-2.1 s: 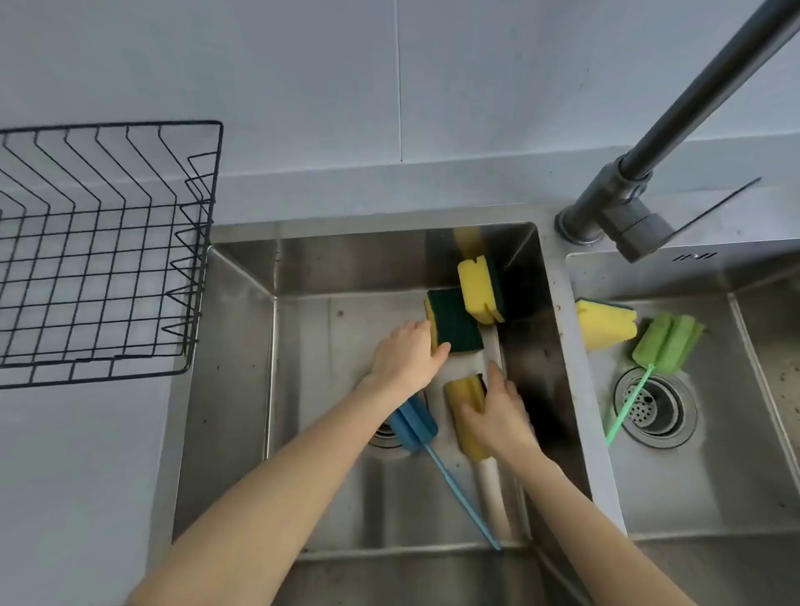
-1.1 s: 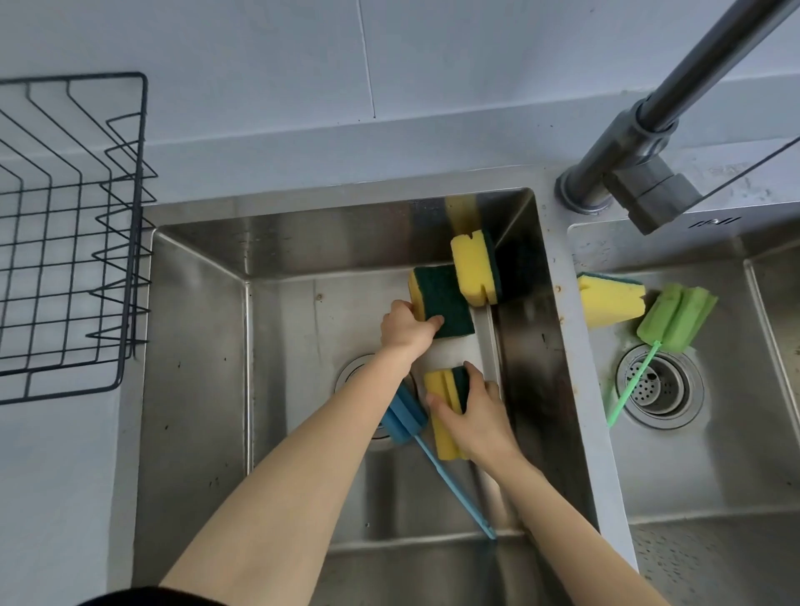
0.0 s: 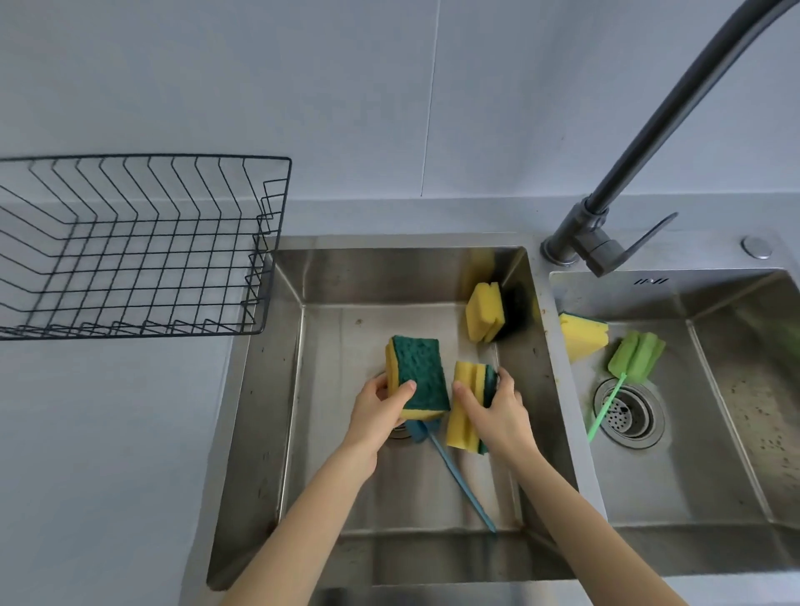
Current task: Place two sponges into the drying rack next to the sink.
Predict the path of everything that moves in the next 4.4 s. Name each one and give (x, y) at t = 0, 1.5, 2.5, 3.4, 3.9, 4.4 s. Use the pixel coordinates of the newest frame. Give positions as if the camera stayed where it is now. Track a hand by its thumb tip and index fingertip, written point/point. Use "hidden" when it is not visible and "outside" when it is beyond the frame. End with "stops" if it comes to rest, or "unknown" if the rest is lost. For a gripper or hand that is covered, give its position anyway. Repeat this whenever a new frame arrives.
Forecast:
yellow and green sponge: (418, 376) (261, 371) (40, 235) (46, 230) (66, 235) (118, 218)
yellow and green sponge: (471, 406) (377, 350) (206, 212) (220, 235) (235, 222) (231, 226)
left hand: (412, 380)/(401, 374) (243, 375)/(234, 343) (25, 245)/(30, 229) (41, 243)/(40, 226) (52, 246)/(62, 231) (102, 217)/(111, 216)
right hand: (454, 378)/(499, 362) (395, 339)/(375, 335) (213, 188)/(218, 195) (198, 242)/(196, 198) (234, 253)/(207, 219) (227, 255)/(208, 194)

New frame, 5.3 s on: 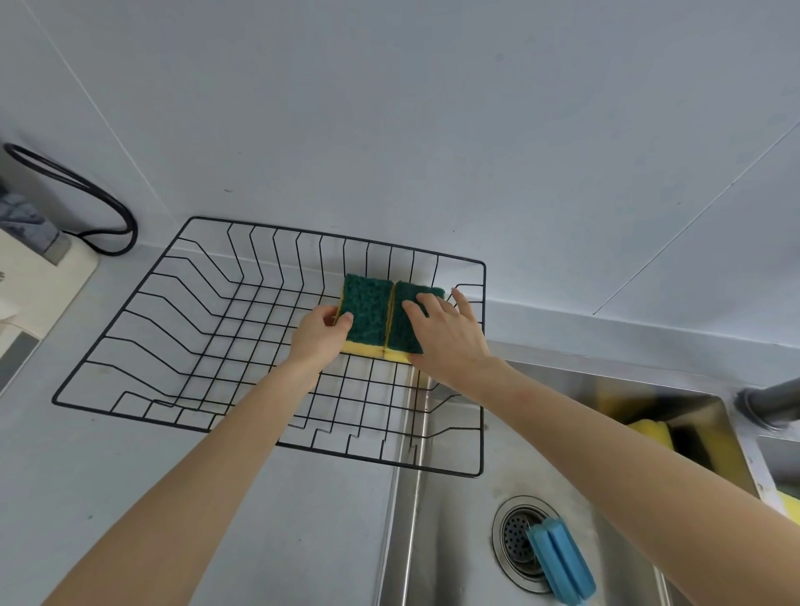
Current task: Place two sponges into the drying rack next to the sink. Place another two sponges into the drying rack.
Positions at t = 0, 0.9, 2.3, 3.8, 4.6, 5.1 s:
yellow and dark green sponge: (652, 434) (652, 434) (652, 434) (664, 449) (641, 474) (669, 488)
yellow and dark green sponge: (791, 506) (791, 506) (791, 506) (749, 500) (759, 523) outside
left hand: (348, 310)/(342, 310) (413, 316)/(387, 272) outside/(795, 453) (682, 482)/(663, 412) (663, 502)/(617, 437) (700, 514)/(630, 442)
right hand: (408, 346)/(404, 296) (469, 352)/(475, 292) outside (745, 497)/(751, 463) (765, 528)/(776, 522) outside

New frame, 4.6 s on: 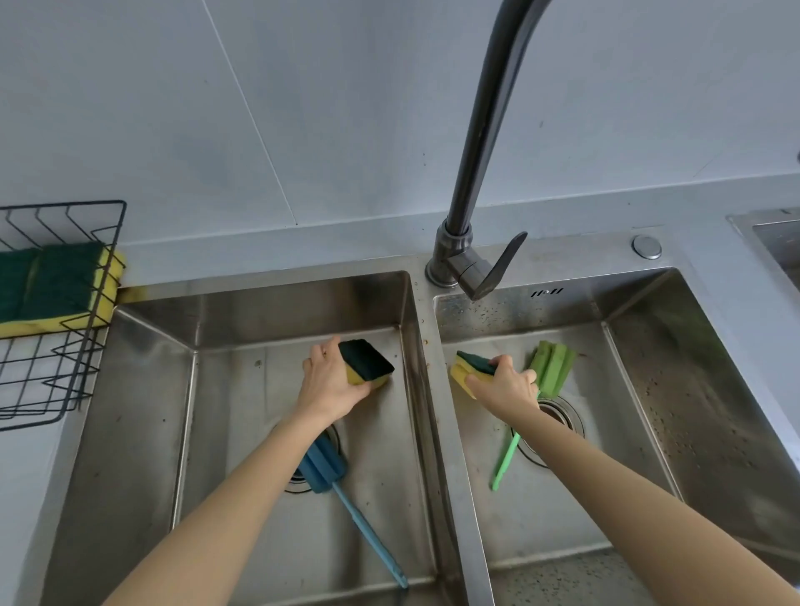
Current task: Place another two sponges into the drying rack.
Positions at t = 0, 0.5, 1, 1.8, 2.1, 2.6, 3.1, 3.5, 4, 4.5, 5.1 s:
yellow and dark green sponge: (365, 362) (328, 369) (207, 365) outside outside outside outside outside outside outside outside
yellow and dark green sponge: (472, 371) (496, 361) (380, 342) (50, 355) outside outside outside outside outside outside outside
left hand: (373, 381)/(339, 335) (332, 385)/(280, 340) (209, 393)/(143, 332) outside outside outside outside outside outside outside outside
right hand: (466, 374)/(491, 365) (484, 371)/(512, 345) (364, 360)/(404, 312) (11, 374)/(82, 309) outside outside outside outside outside outside outside

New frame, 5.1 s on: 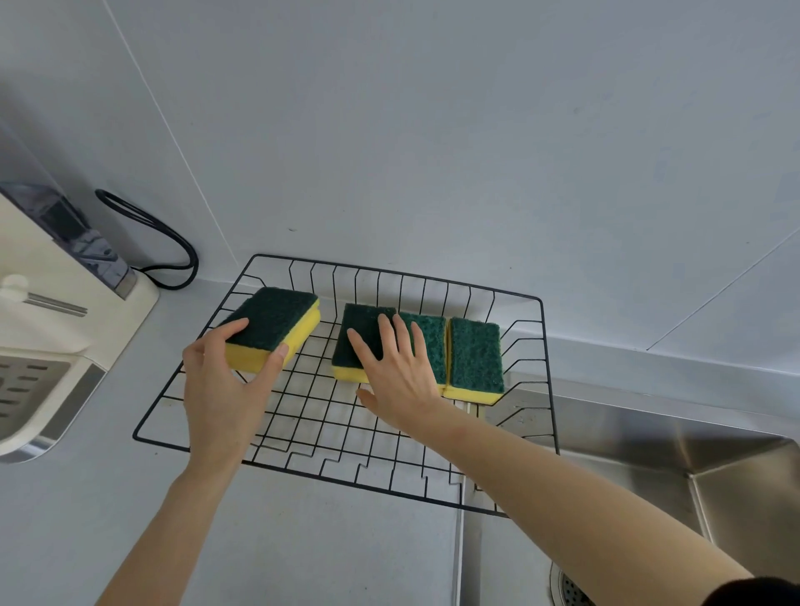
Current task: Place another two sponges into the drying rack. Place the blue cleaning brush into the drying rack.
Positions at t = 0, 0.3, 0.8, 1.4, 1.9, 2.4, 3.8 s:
yellow and dark green sponge: (270, 327) (284, 330) (305, 329) (312, 328) (311, 330) (313, 326) (300, 319)
left hand: (284, 348)/(244, 315) (308, 357)/(258, 326) (321, 360)/(280, 329) (327, 358)/(295, 324) (325, 354)/(297, 327) (346, 346)/(316, 308) outside/(713, 594)
right hand: (357, 380)/(352, 320) (365, 375)/(355, 322) (379, 378)/(369, 323) (380, 374)/(371, 324) (382, 380)/(371, 324) (415, 384)/(417, 320) outside

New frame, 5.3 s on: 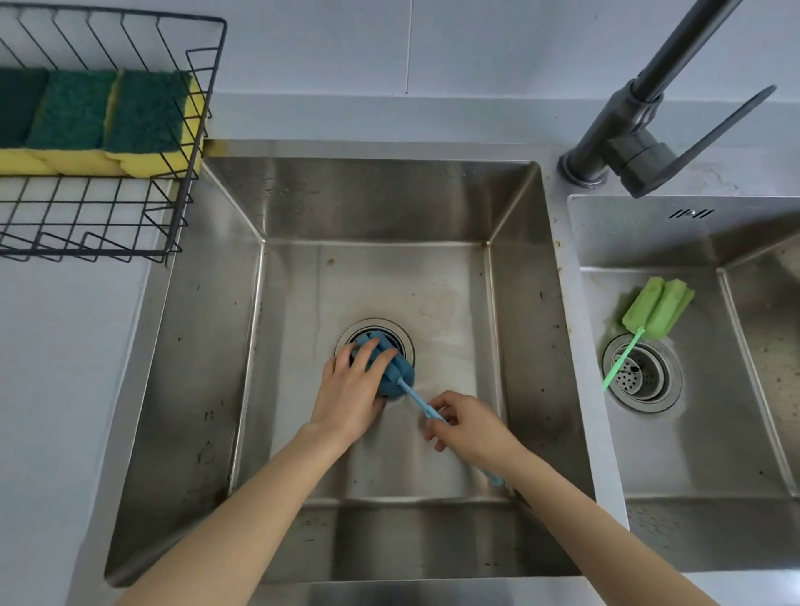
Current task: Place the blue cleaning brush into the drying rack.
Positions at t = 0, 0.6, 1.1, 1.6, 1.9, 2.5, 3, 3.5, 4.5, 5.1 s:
blue sponge-head cleaning brush: (419, 400) (420, 380) (426, 376) (425, 366) (414, 358) (391, 295) (253, 217) (187, 152) (217, 170) (178, 156)
left hand: (384, 390)/(393, 339) (374, 379)/(381, 348) (388, 380)/(387, 348) (386, 371)/(383, 340) (363, 359)/(363, 326) (302, 305)/(297, 262) (46, 234)/(32, 174) outside (96, 190)/(93, 153) (45, 166)/(45, 105)
right hand: (428, 419)/(421, 413) (435, 406)/(426, 395) (439, 402)/(430, 385) (439, 397)/(431, 379) (443, 386)/(435, 381) (450, 317)/(463, 330) (332, 201)/(307, 206) (242, 95)/(220, 88) (247, 113)/(255, 109) (286, 145)/(330, 120)

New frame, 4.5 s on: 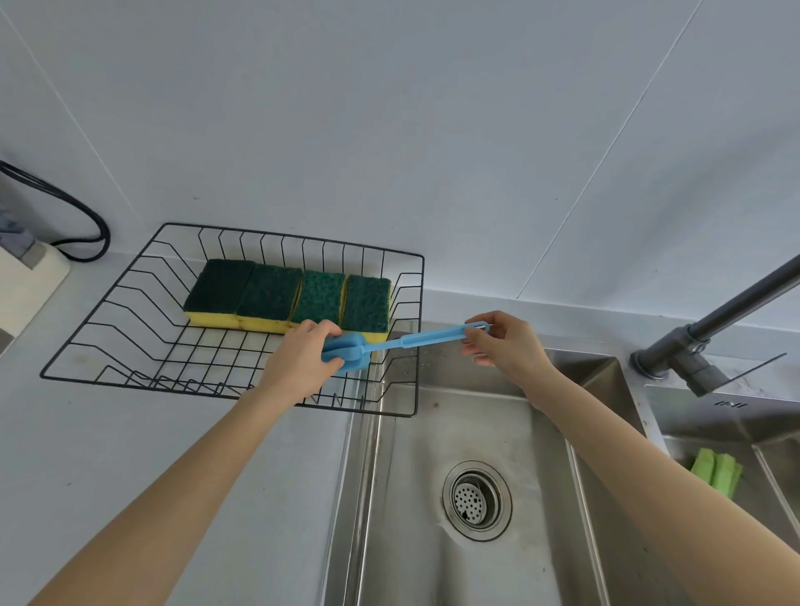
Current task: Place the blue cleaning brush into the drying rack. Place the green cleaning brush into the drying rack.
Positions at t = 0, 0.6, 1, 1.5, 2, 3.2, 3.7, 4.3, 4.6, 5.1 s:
green sponge-head cleaning brush: (715, 474) (715, 474) (715, 474) (715, 474) (715, 474) (712, 500) (770, 513) (798, 493) outside (683, 460)
left hand: (342, 357)/(338, 331) (358, 355)/(356, 317) (470, 368)/(467, 330) (691, 438)/(677, 392) (793, 506)/(760, 464) (700, 561)/(679, 550) (749, 530)/(731, 518) outside/(799, 485) outside (728, 378)/(725, 396)
right hand: (465, 328)/(465, 324) (499, 355)/(509, 334) (591, 409)/(589, 375) (767, 490)/(753, 440) (798, 529)/(771, 486) (719, 521)/(693, 509) (770, 521)/(755, 514) (799, 495)/(787, 484) (796, 475)/(790, 469) (683, 453)/(681, 450)

